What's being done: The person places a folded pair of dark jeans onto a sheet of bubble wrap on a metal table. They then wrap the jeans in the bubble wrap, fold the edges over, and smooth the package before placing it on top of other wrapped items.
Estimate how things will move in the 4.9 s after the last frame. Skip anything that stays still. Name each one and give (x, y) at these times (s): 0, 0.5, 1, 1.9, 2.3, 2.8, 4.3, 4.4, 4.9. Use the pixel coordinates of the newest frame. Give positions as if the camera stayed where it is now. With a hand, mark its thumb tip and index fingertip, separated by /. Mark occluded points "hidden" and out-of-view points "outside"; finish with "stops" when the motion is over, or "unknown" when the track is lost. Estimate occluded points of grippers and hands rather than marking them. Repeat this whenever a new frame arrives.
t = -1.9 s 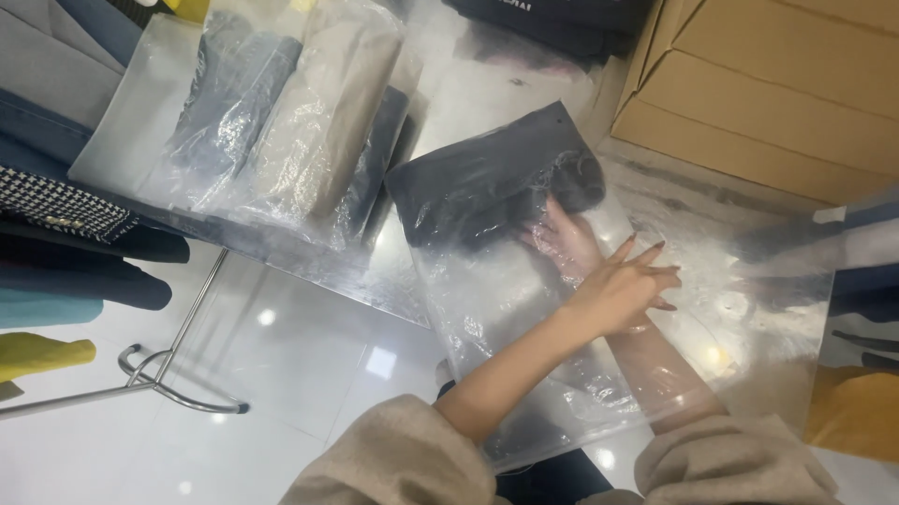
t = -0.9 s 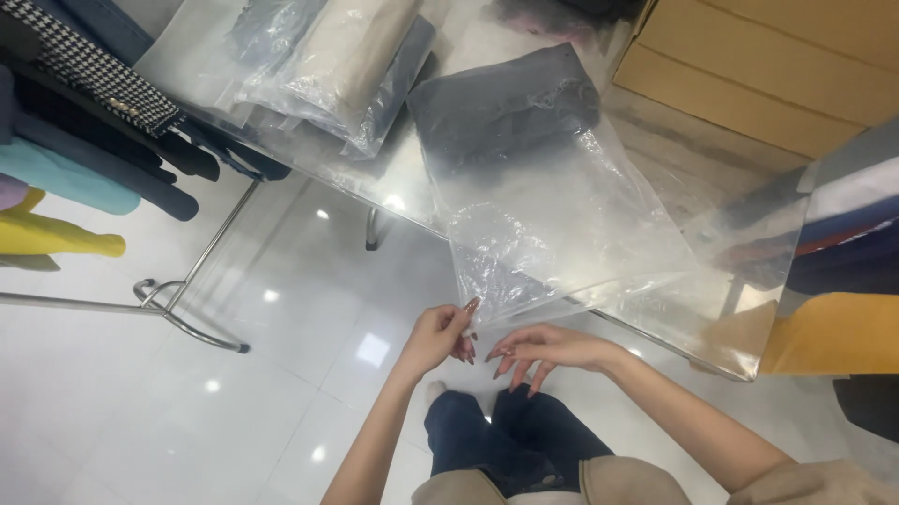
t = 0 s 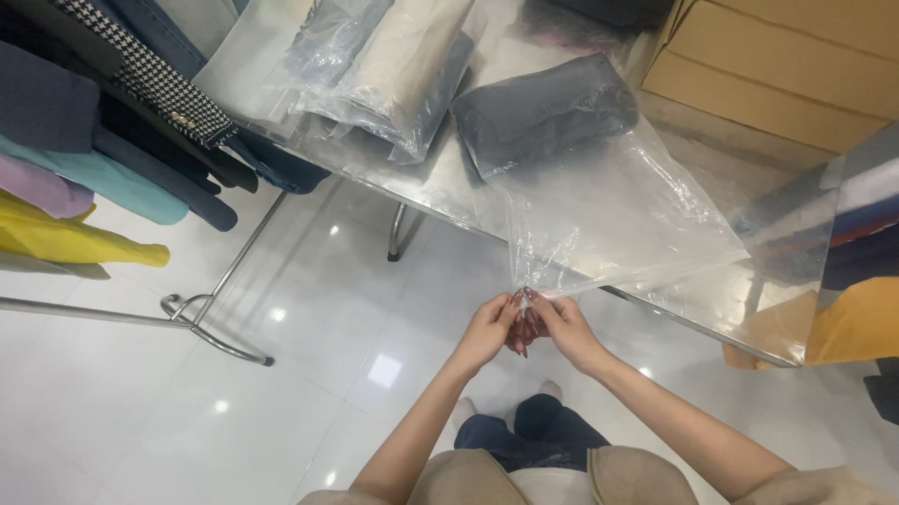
folded dark jeans in clear plastic bag: (559, 151) (564, 148) (559, 148) (557, 150) (554, 149) (551, 150) (545, 155) (541, 155) (537, 160)
left hand: (519, 301)/(526, 320) (524, 297)/(531, 320) (504, 297)/(512, 312) (499, 292)/(502, 315) (473, 287)/(478, 309) (468, 299)/(457, 321) (459, 230)/(460, 259) (450, 196)/(455, 227) (464, 181)/(459, 197)
right hand: (523, 294)/(519, 319) (526, 294)/(519, 320) (510, 296)/(507, 314) (575, 275)/(575, 295) (641, 260)/(642, 276) (718, 273)/(711, 269) (661, 206)/(634, 225) (655, 191)/(634, 209) (635, 187)/(631, 196)

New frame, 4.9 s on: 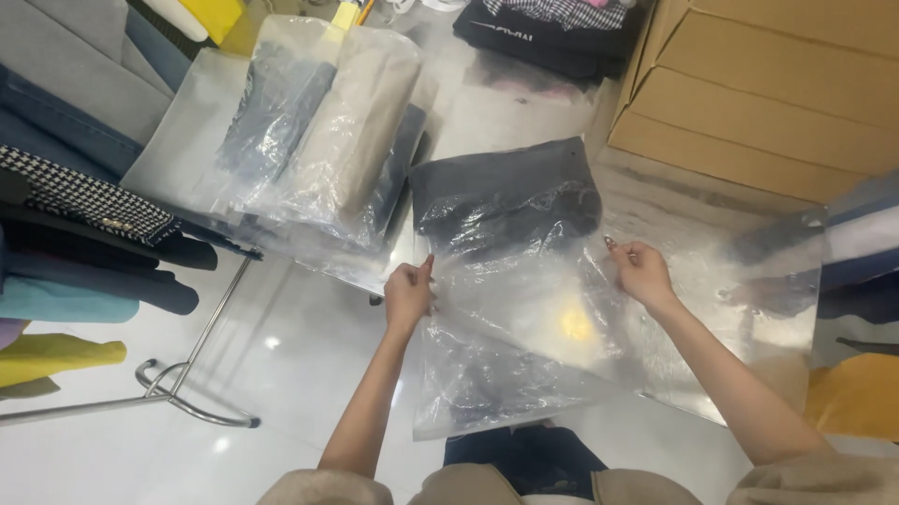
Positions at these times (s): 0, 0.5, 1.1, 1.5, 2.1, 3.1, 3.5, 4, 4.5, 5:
folded dark jeans in clear plastic bag: (508, 231) (512, 246) (515, 249) (515, 244) (515, 255) (524, 252) (548, 216) (539, 231) (531, 231) (541, 215)
left hand: (431, 267)/(429, 280) (424, 261)/(427, 277) (436, 280)/(427, 291) (430, 267)/(428, 271) (438, 273)/(440, 281) (419, 226)/(424, 232) (425, 169)/(436, 178) (432, 179)/(436, 186) (424, 187)/(424, 188) (415, 167)/(427, 172)
right hand: (615, 249)/(611, 256) (628, 261)/(620, 270) (628, 269)/(614, 281) (614, 263)/(602, 272) (601, 275)/(595, 289) (636, 244)/(618, 257) (685, 190)/(671, 196) (658, 209)/(643, 221) (657, 212)/(648, 224) (670, 169)/(660, 187)

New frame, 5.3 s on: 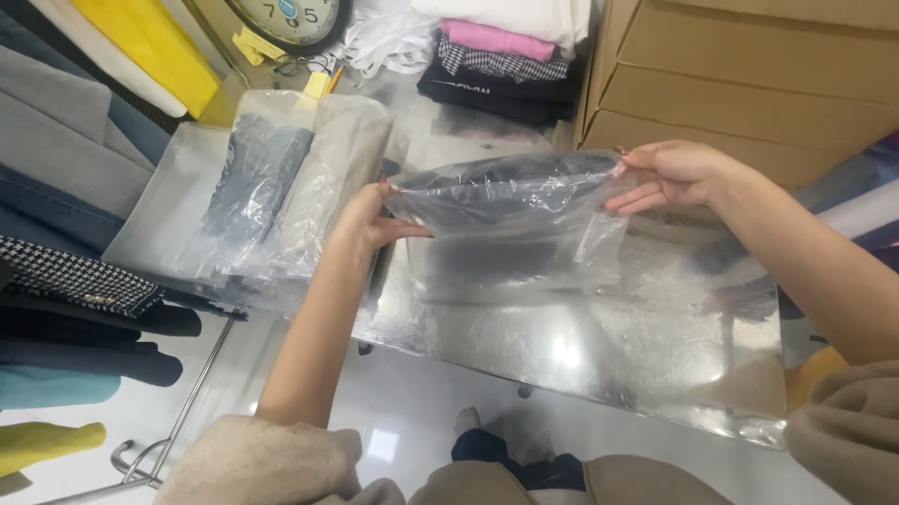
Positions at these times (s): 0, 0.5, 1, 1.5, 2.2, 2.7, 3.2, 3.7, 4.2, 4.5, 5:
folded dark jeans in clear plastic bag: (508, 208) (499, 167) (509, 228) (515, 270) (508, 267) (522, 274) (527, 282) (519, 273) (524, 284) stops
left hand: (399, 190)/(384, 194) (395, 214)/(390, 207) (420, 286)/(434, 302) (431, 339)/(438, 357) (426, 212)/(427, 205) (477, 228)/(470, 241) (476, 237)/(472, 245) (498, 238)/(486, 217) (508, 248)/(497, 228) (508, 245)/(497, 231) (505, 240)/(498, 233)
right hand: (622, 158)/(614, 173) (613, 135)/(605, 152) (621, 229)/(621, 241) (627, 283)/(617, 298) (550, 220)/(546, 214) (460, 255)/(472, 248) (455, 255)/(473, 258) (513, 224)/(520, 206) (524, 232)/(531, 217) stops

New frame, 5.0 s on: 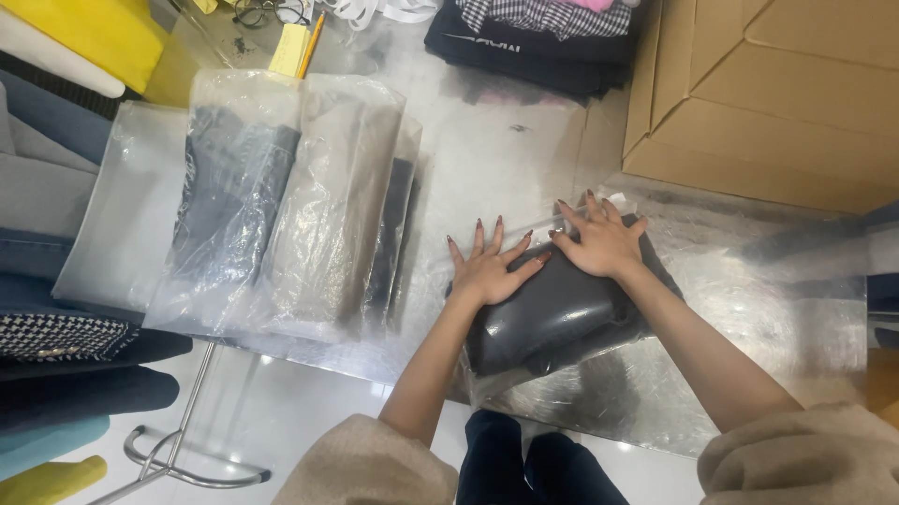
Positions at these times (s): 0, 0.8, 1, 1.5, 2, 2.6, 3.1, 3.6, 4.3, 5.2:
folded dark jeans in clear plastic bag: (565, 300) (568, 299) (565, 302) (570, 300) (573, 307) (576, 316) (571, 316) (573, 316) (583, 316) (583, 325)
left hand: (545, 259)/(530, 238) (540, 254)/(529, 242) (486, 239)/(476, 221) (481, 246)/(475, 252) (480, 244)/(474, 250) (483, 239)/(477, 251) (542, 231)/(537, 233) (549, 231)/(544, 234) (522, 260)/(521, 255) (507, 303)/(521, 290)
right hand: (554, 233)/(560, 207) (550, 236)/(559, 204) (558, 233)/(568, 209) (464, 279)/(485, 275) (471, 293)/(494, 297) (492, 291)/(503, 280) (549, 266)/(567, 266) (565, 275)/(585, 282) (585, 402)/(578, 347) (634, 229)/(638, 207)

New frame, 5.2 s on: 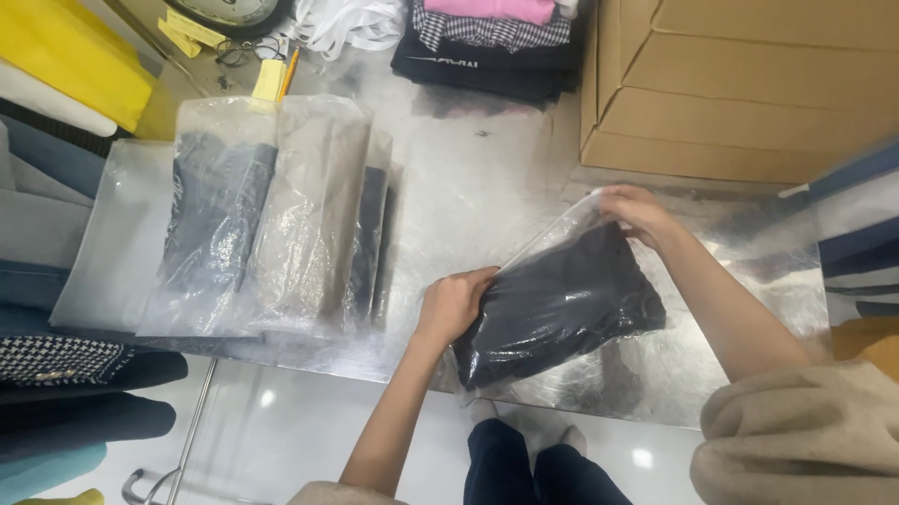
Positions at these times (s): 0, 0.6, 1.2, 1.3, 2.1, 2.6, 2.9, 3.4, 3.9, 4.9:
folded dark jeans in clear plastic bag: (559, 302) (545, 310) (549, 310) (548, 314) (569, 325) (571, 326) (560, 322) (554, 315) (558, 314) (449, 257)
left hand: (483, 282)/(495, 270) (483, 321)/(489, 302) (483, 278)/(497, 255) (480, 281)/(496, 253) (496, 309)/(527, 277) (520, 315)/(527, 302) (470, 336)/(479, 342) (425, 332)/(431, 355) (517, 273)/(501, 290) (411, 236)/(395, 254)
right hand: (598, 211)/(600, 193) (581, 206)/(588, 185) (483, 295)/(495, 285) (481, 298)/(500, 293) (535, 340)/(546, 323) (531, 338)/(540, 321) (512, 325)/(526, 310) (490, 311)/(493, 284) (614, 334)/(616, 342) (456, 252)/(495, 243)

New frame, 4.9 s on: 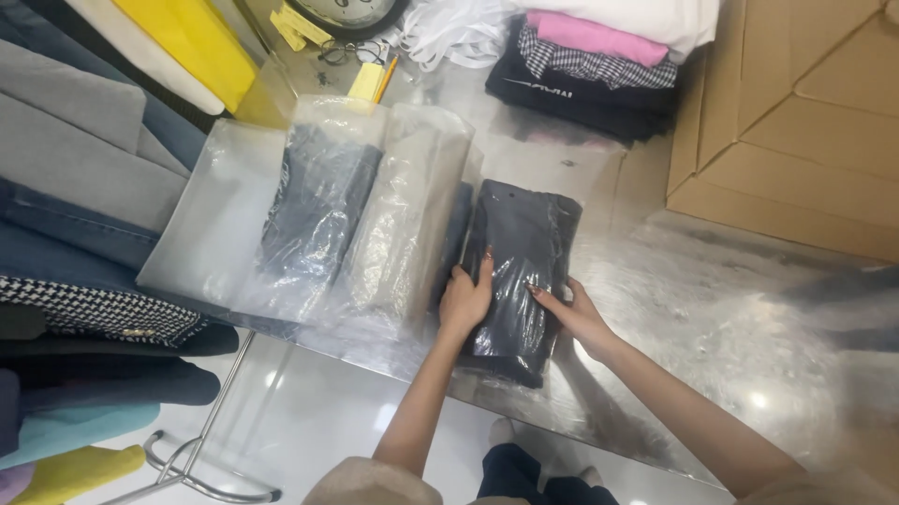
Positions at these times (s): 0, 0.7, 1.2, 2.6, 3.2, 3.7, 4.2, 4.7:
folded dark jeans in clear plastic bag: (517, 283) (544, 290) (358, 248) (175, 179) (83, 178) stops
empty clear plastic bag: (214, 217) (214, 217) (214, 217) (214, 217) (242, 213) (223, 196) (194, 129) (392, 181)
left hand: (485, 257)/(460, 271) (509, 228)/(468, 237) (347, 175)/(329, 198) (273, 170)/(277, 161) (302, 236)/(287, 217) (263, 212)/(269, 199) (262, 228)/(257, 185) (292, 198)/(310, 168)
right hand: (531, 280)/(563, 276) (555, 265)/(568, 257) (413, 218)/(442, 196) (374, 180)/(428, 125) (345, 200)/(342, 172) (343, 197)/(343, 169) (241, 154)/(265, 132) (546, 167)/(517, 163)

